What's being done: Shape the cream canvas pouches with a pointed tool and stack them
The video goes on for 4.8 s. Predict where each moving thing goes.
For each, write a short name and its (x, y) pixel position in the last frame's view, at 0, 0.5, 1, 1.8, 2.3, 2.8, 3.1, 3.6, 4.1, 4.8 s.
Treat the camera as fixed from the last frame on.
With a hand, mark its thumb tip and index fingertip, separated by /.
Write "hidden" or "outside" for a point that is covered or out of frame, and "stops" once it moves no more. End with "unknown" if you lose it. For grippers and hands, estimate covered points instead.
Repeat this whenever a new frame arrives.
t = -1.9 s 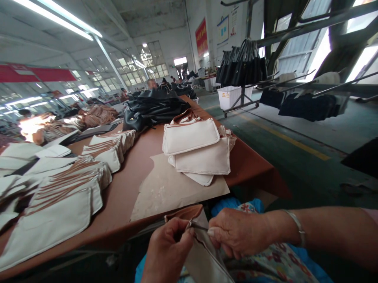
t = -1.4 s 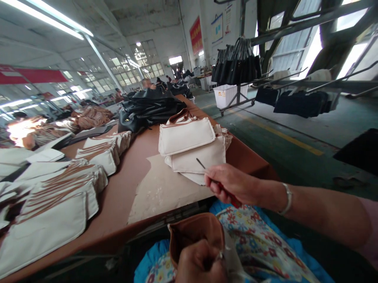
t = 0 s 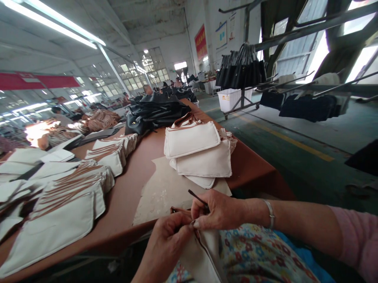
pointed metal tool: (198, 199) hidden hidden (209, 201) (183, 217) (188, 201) (182, 209) (198, 204) (201, 223) (198, 207)
cream canvas pouch with brown trim: (200, 254) (201, 260) (209, 264) (207, 254) (199, 264) (167, 271) (189, 267) (195, 263) (201, 259) (204, 258)
left hand: (194, 226)/(194, 238) (191, 215)/(195, 236) (204, 229)/(199, 250) (184, 228)/(188, 247) (192, 226)/(192, 239) (169, 258)/(152, 267) (186, 236)/(175, 249) (188, 242)/(187, 247) (196, 237)/(196, 245) (196, 235)/(193, 245)
right hand: (197, 229)/(196, 223) (204, 231)/(204, 237) (211, 237)/(208, 237) (204, 230)/(207, 231) (191, 252)/(181, 224) (189, 223)/(181, 215) (179, 250)/(172, 227) (195, 232)/(194, 228) (200, 233)/(197, 233) (197, 243)/(199, 231)

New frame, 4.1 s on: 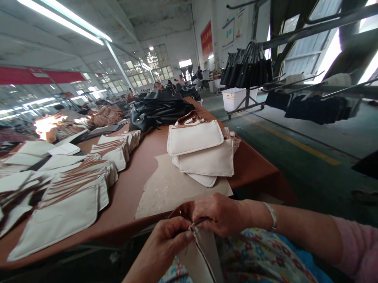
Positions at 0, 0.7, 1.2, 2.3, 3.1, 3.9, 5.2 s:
pointed metal tool: (202, 219) (199, 204) (201, 205) (206, 200) (227, 215) (210, 209) (200, 195)
left hand: (197, 232)/(197, 240) (197, 230)/(194, 240) (200, 231)/(194, 239) (202, 232)/(197, 243) (201, 234)/(193, 250) (201, 237)/(194, 257) unknown
right hand: (200, 229)/(198, 229) (198, 238)/(200, 226) (204, 230)/(202, 230) (205, 229)/(197, 230) (214, 226)/(204, 220) (208, 235)/(210, 236) (193, 220)/(194, 214)

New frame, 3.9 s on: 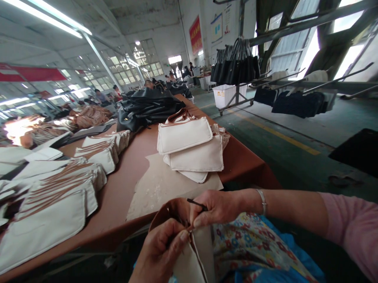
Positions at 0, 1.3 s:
pointed metal tool: (198, 204) (188, 192)
right hand: (196, 229)/(199, 230) (180, 217)/(183, 211)

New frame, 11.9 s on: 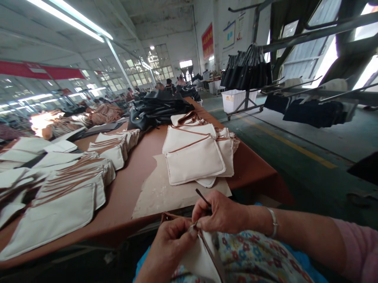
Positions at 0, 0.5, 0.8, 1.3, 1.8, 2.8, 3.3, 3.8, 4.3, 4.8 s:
pointed metal tool: (204, 199) (221, 252) (223, 259) (207, 200) (206, 197) (204, 200) (210, 218) (199, 255) (206, 207) (207, 203)
cream canvas pouch with brown trim: (200, 256) (194, 258) (196, 263) (197, 260) (197, 259) (198, 258) (197, 257) (196, 261) stops
right hand: (200, 229)/(196, 226) (206, 237)/(203, 242) (207, 241)/(206, 244) (198, 219)/(201, 227) (212, 228)/(202, 229) (205, 235)/(200, 232) (207, 232)/(205, 230) (201, 232)/(202, 231) (200, 237)/(199, 229) (202, 237)/(197, 235)

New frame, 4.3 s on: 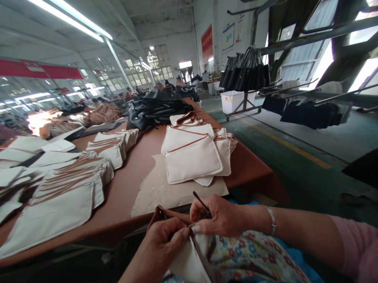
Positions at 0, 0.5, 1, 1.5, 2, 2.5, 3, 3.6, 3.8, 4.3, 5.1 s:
pointed metal tool: (203, 204) (204, 200) (221, 234) (222, 225) (204, 215) (191, 208) (197, 203) (201, 208) (203, 206) (204, 199) (181, 223)
cream canvas pouch with brown trim: (192, 255) (194, 256) (191, 258) (194, 263) (194, 261) (195, 261) (195, 256) (205, 259) (205, 256) (205, 247) (184, 269)
left hand: (193, 227)/(187, 245) (196, 230)/(188, 248) (195, 230)/(187, 246) (197, 235)/(190, 250) (195, 240)/(188, 255) (191, 233)/(184, 237) (182, 231)/(183, 255) (196, 234)/(190, 255) (198, 235)/(193, 255) (190, 232)/(192, 244) (170, 235)/(163, 263)
right hand: (196, 232)/(195, 225) (198, 232)/(194, 230) (205, 236)/(198, 241) (207, 235)/(201, 237) (195, 237)/(200, 236) (187, 234)/(193, 235) (193, 236)/(195, 236) (196, 235)/(200, 236) (197, 236)/(203, 236) (194, 223)/(202, 228) (176, 268)/(176, 245)

